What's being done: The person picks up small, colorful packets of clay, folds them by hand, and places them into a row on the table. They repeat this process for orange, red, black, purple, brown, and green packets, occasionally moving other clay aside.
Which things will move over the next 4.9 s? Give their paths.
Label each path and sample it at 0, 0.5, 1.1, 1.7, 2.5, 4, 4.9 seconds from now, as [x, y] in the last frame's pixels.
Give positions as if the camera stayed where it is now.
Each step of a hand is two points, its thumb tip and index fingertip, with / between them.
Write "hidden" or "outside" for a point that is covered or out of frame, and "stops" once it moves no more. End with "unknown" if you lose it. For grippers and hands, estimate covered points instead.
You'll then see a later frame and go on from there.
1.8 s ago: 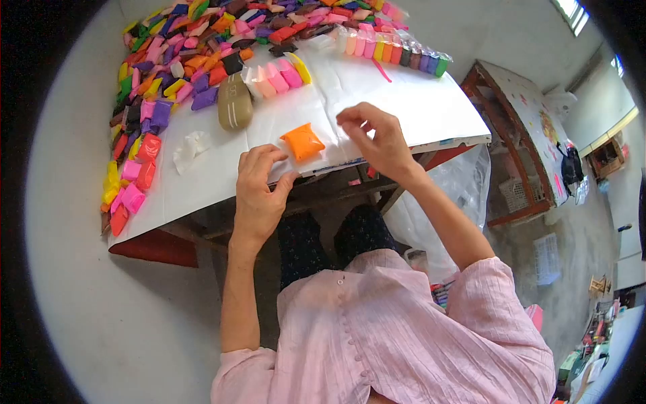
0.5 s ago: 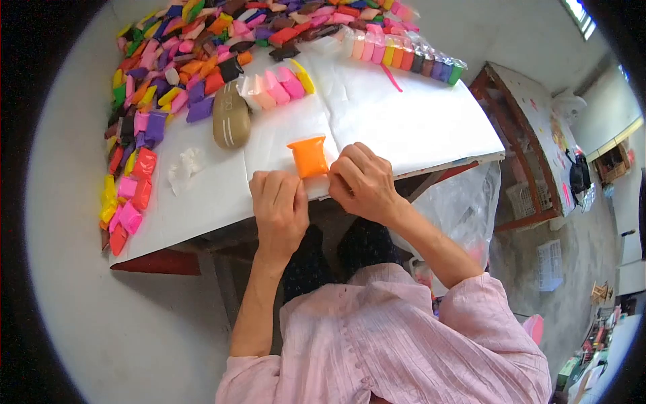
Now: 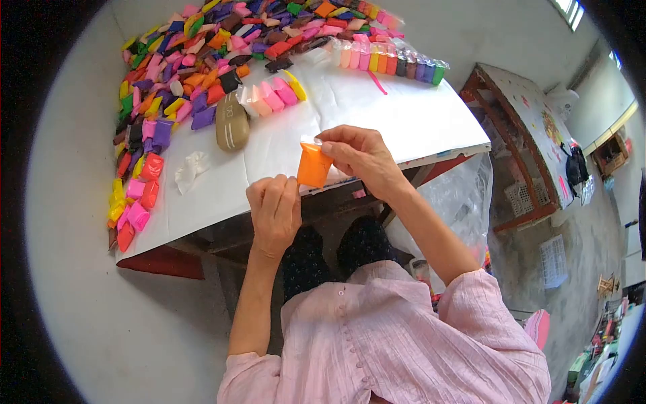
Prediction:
orange clay packet: [314, 166] [314, 158] [333, 141] [318, 76] [303, 80] stops
left hand: [296, 187]/[294, 179] [316, 178]/[298, 150] [316, 161]/[309, 137] [265, 147]/[267, 143] [271, 151]/[270, 145] [208, 166]/[205, 157] [105, 169]/[107, 165]
right hand: [322, 145]/[315, 142] [320, 133]/[315, 133] [322, 164]/[317, 124] [320, 86]/[317, 78] [308, 86]/[306, 75] [336, 131]/[334, 122] [336, 130]/[331, 121]

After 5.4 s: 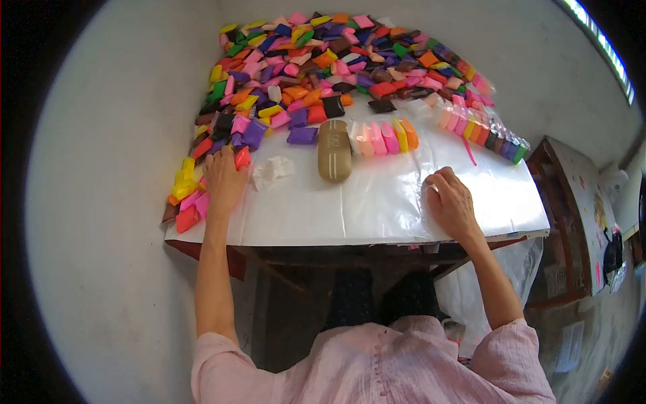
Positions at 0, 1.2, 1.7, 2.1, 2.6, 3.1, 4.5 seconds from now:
red clay packet: [240, 160] [403, 204] [409, 197] [413, 201] [407, 197] [406, 198] [403, 207]
left hand: [240, 164]/[228, 153] [399, 202]/[403, 194] [399, 184]/[406, 171] [401, 217]/[403, 207] [403, 211]/[398, 207] [399, 208]/[395, 206] [386, 206]/[386, 204]
right hand: [433, 191]/[431, 182] [427, 204]/[421, 198] [432, 204]/[425, 190] [430, 219]/[431, 213] [423, 210]/[413, 188] [415, 214]/[406, 185] [415, 223]/[403, 188]

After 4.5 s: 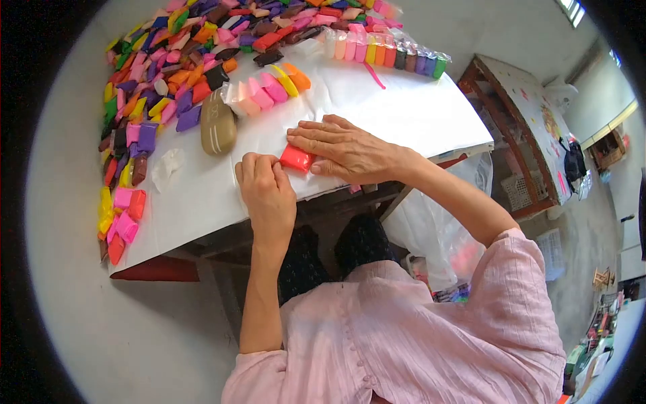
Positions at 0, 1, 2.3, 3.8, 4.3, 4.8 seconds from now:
red clay packet: [297, 158] [294, 149] [294, 145] [322, 52] [304, 70] [307, 73]
left hand: [276, 162]/[275, 160] [285, 170]/[280, 170] [287, 169]/[281, 168] [289, 148]/[286, 152] [289, 147]/[283, 154] [288, 149]/[282, 157]
right hand: [313, 171]/[290, 137] [314, 162]/[320, 157] [315, 162]/[319, 154] [320, 67]/[319, 55] [311, 86]/[300, 69] [317, 88]/[319, 62]

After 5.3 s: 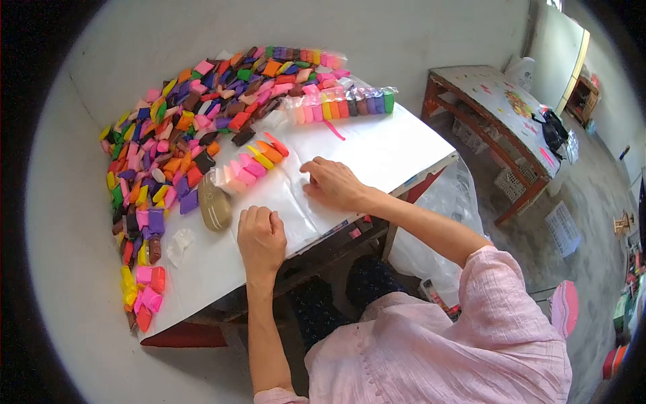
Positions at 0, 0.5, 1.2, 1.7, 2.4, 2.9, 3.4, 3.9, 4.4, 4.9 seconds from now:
black clay packet: [132, 225] [132, 225] [132, 225] [132, 225] [132, 225] [132, 225] [135, 226] [150, 225] [262, 229] [258, 225]
left hand: [274, 215]/[270, 221] [274, 214]/[269, 220] [275, 214]/[271, 220] [274, 214]/[269, 220] [273, 213]/[268, 220] [214, 249]/[211, 248] [131, 229]/[130, 210] [151, 236]/[149, 209] [243, 241]/[242, 209] [264, 242]/[255, 244]
right hand: [308, 187]/[306, 170] [307, 142]/[298, 118] [319, 138]/[320, 126] [323, 136]/[327, 125] [334, 129]/[340, 122] [295, 191]/[301, 187] [293, 192]/[299, 187] [294, 191]/[299, 187] [296, 229]/[296, 213] [276, 233]/[282, 225]

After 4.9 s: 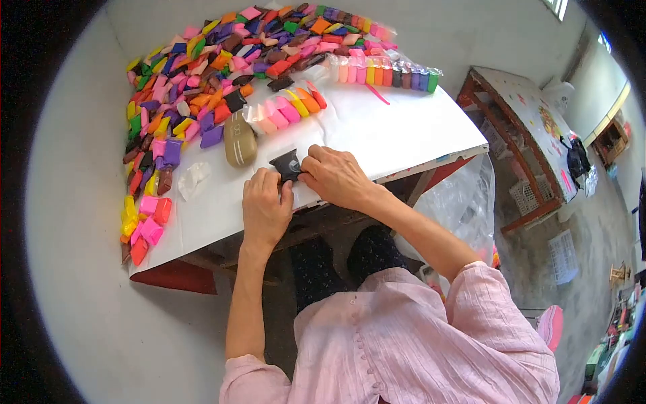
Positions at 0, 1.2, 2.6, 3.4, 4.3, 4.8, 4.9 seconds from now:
black clay packet: [287, 166] [299, 164] [322, 91] stops
brown clay packet: [130, 156] [130, 156] [130, 156] [130, 156] [129, 153] [239, 139] [296, 154]
left hand: [288, 184]/[279, 184] [290, 176]/[282, 180] [307, 145]/[306, 145] [189, 136]/[190, 134] [128, 154]/[123, 150] [241, 153]/[233, 132] [277, 162]/[285, 137]
right hand: [302, 178]/[310, 171] [297, 166]/[299, 138] [327, 100]/[321, 82] [356, 119]/[355, 116] stops

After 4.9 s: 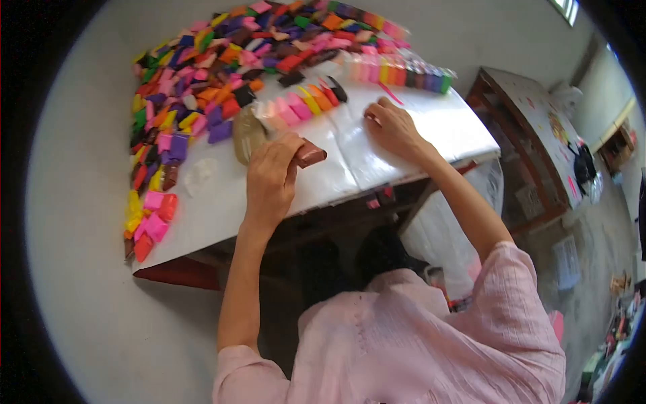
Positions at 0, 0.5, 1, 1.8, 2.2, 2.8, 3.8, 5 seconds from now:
brown clay packet: [309, 154] [314, 166] [315, 164] [316, 169] [326, 165] [310, 157] [344, 79] [356, 85]
left hand: [289, 161]/[299, 136] [311, 183]/[298, 174] [308, 181]/[303, 183] [311, 182]/[306, 185] [314, 181]/[308, 185] [315, 182]/[312, 186] [331, 158]/[324, 165] [330, 162]/[323, 167]
right hand: [370, 119]/[370, 117] [330, 177]/[336, 168] [331, 173]/[337, 170] [319, 180]/[313, 155] [338, 178]/[349, 171] [349, 161]/[356, 160] [351, 91]/[344, 77] [363, 108]/[367, 85]

